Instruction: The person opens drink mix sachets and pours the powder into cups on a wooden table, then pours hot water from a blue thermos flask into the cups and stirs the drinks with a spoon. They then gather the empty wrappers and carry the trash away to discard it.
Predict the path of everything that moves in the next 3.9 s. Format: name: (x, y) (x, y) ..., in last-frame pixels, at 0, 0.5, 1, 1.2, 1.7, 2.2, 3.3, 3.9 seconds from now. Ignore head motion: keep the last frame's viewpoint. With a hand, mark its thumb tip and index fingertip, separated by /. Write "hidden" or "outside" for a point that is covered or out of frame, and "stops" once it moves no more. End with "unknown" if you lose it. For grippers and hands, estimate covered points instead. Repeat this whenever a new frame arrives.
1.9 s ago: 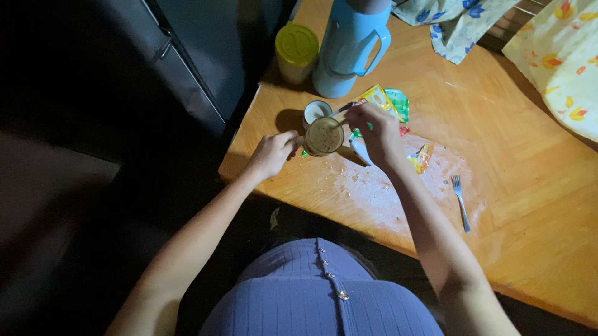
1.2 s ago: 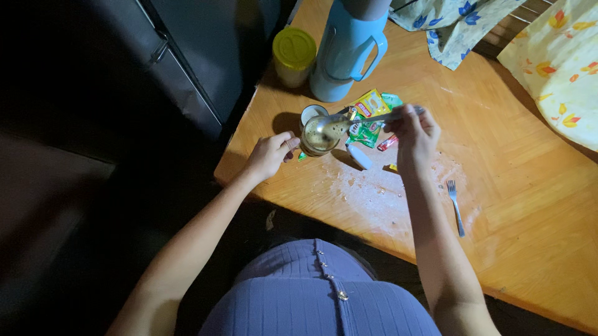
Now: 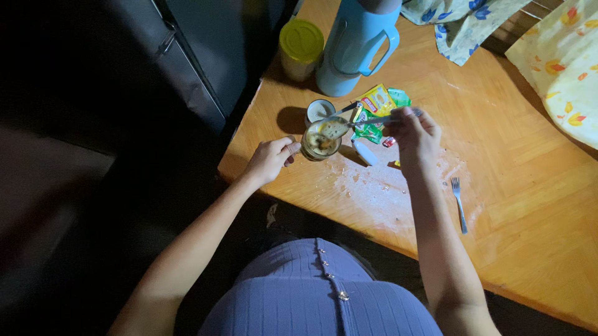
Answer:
glass mug: (320, 141) (328, 145) (392, 158) (434, 158) (489, 150) (488, 144) (499, 142) (499, 142)
shiny metal spoon: (364, 122) (353, 139) (429, 138) (466, 132) (508, 127) (507, 122) (521, 120) (521, 120)
white handheld milk frother: (363, 152) (363, 152) (363, 152) (363, 152) (363, 152) (363, 152) (351, 144) (302, 42)
left hand: (299, 144)/(293, 154) (305, 147)/(302, 155) (362, 160)/(358, 169) (406, 163)/(402, 175) (474, 154)/(474, 164) (479, 154)/(470, 155) (345, 157)/(341, 147) (306, 54)/(295, 35)
right hand: (406, 110)/(397, 113) (372, 136)/(369, 132) (407, 181)/(431, 157) (433, 209)/(446, 194) (454, 240)/(453, 236) (451, 234)/(452, 232) (345, 157)/(350, 141) (316, 119)/(332, 88)

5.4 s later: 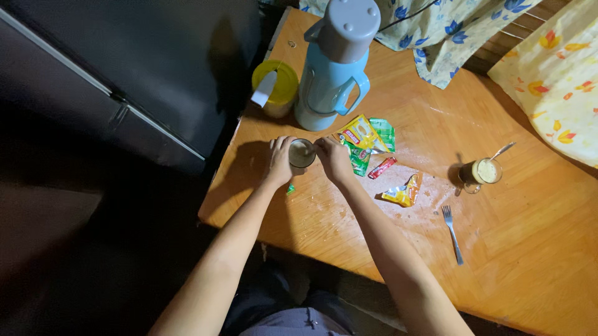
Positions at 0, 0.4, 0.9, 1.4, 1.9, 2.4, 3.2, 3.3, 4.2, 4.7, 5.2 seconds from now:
white cup with blue print: (301, 155) (302, 156) (302, 157) (306, 167) (349, 179) (429, 163) (441, 150) stops
dark metal spoon: (311, 152) (312, 153) (313, 151) (316, 160) (365, 177) (460, 155) (471, 140) stops
green Milo sachet: (382, 133) (382, 133) (382, 133) (382, 133) (382, 133) (382, 133) (382, 133) (382, 133) (416, 191) (517, 218) (510, 203)
left hand: (308, 169)/(297, 135) (309, 170)/(299, 136) (311, 172)/(303, 134) (311, 181)/(307, 148) (346, 194)/(347, 155) (423, 176)/(422, 142) (428, 155)/(424, 119) (407, 136)/(403, 110) (409, 191)/(407, 183) (389, 194)/(388, 190) (382, 200)/(378, 187)
right hand: (313, 145)/(314, 142) (317, 148)/(318, 146) (317, 148)/(318, 144) (319, 159)/(319, 155) (364, 165)/(365, 164) (447, 204)/(451, 194) (442, 223)/(441, 217) (441, 222)/(440, 215) (403, 205)/(417, 198) (508, 217)/(509, 218) (499, 207)/(505, 212)

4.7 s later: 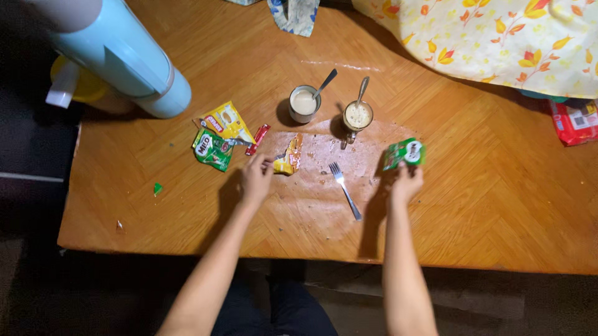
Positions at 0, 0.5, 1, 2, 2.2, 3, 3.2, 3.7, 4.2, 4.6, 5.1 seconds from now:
green Milo sachet: (404, 154) (389, 138) stops
torn green Milo wrapper: (213, 149) (213, 149) (213, 149) (213, 149) (213, 149) (213, 149) (213, 149) (239, 165) (232, 169) (228, 169) (186, 193)
yellow drink mix wrapper: (227, 123) (227, 123) (227, 123) (237, 119) (237, 117) (240, 150) (234, 164) (241, 183) (235, 183) (230, 181) (191, 204)
torn yellow and orange wrapper: (288, 158) (288, 158) (293, 163) (285, 180) (277, 174) (261, 133) (248, 135) (265, 178) (257, 171) (254, 170) (215, 190)
red stick sachet: (257, 139) (257, 139) (257, 139) (242, 129) (248, 124) (256, 131) (258, 133) (272, 167) (266, 161) (256, 157) (212, 175)
small green wrapper scrap: (157, 189) (157, 189) (157, 189) (157, 189) (157, 189) (157, 189) (157, 189) (157, 189) (157, 189) (157, 189) (146, 195)
left hand: (276, 162)/(274, 158) (276, 170)/(267, 157) (273, 155)/(270, 147) (237, 122)/(227, 103) (251, 133)/(223, 91) (250, 144)/(255, 129) (251, 153)/(253, 134) (242, 169)/(236, 156) (215, 140)/(209, 129) (243, 155)/(244, 151) (187, 163)/(185, 165)
right hand: (402, 155)/(405, 155) (392, 146)/(401, 149) (299, 155)/(303, 156) (298, 169)/(299, 173) (289, 162)/(288, 163) (259, 132)/(272, 128) (247, 143)/(259, 124) (256, 170)/(258, 163) (251, 166)/(254, 153) (242, 162)/(245, 156) (200, 179)/(205, 177)

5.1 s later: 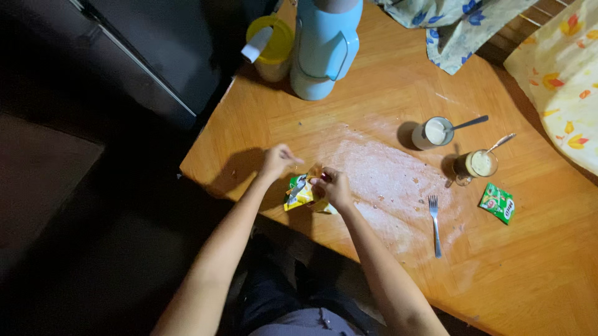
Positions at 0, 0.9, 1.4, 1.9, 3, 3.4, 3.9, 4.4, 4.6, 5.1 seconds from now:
metal fork: (435, 225) (435, 225) (435, 225) (435, 225) (433, 222) (415, 206) outside outside outside outside
torn green Milo wrapper: (297, 183) (261, 180) (246, 178) hidden hidden hidden hidden hidden hidden hidden
yellow drink mix wrapper: (299, 195) (286, 188) (278, 187) (283, 185) (350, 219) (286, 247) outside outside outside outside
torn yellow and orange wrapper: (322, 190) (306, 185) (299, 189) (296, 183) (366, 220) (302, 238) outside outside outside outside
red stick sachet: (325, 176) (316, 175) (308, 181) (306, 179) (359, 224) (295, 243) outside outside hidden hidden
small green wrapper scrap: (262, 167) (239, 174) (239, 175) (275, 173) (343, 205) (262, 245) hidden hidden hidden hidden
left hand: (297, 155)/(294, 155) (242, 168)/(238, 165) (244, 175)/(245, 171) (287, 178)/(283, 173) (359, 203)/(352, 197) (285, 229)/(278, 226) outside outside outside outside
right hand: (307, 175)/(312, 174) (297, 174)/(299, 171) (291, 174)/(294, 172) (295, 169)/(298, 164) (425, 225)/(442, 223) (401, 210)/(411, 213) outside outside outside outside

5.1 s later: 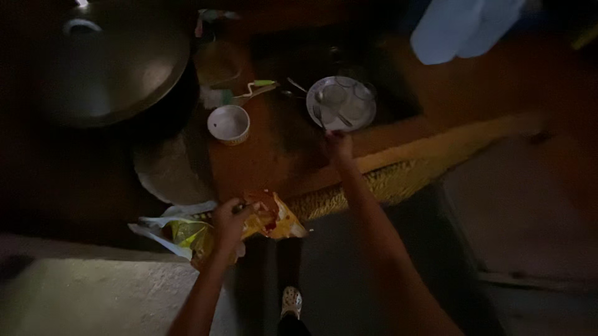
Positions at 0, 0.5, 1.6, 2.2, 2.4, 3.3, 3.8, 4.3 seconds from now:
yellow drink mix wrapper: (253, 224) (255, 239) hidden hidden hidden hidden hidden hidden
torn yellow and orange wrapper: (277, 217) (269, 233) (211, 255) (236, 237) (237, 236) hidden hidden hidden
white plastic trash bag: (185, 233) (185, 233) (218, 232) (224, 246) (226, 245) (225, 255) (225, 255) hidden
left hand: (257, 202)/(253, 201) (258, 219)/(254, 218) (191, 245)/(194, 239) (216, 236)/(215, 234) (218, 223)/(214, 216) (230, 270)/(232, 255) outside outside
right hand: (324, 128)/(329, 140) (271, 216)/(270, 212) (252, 237)/(254, 240) (273, 241)/(271, 250) (272, 250)/(270, 256) (288, 315)/(288, 322) outside unknown

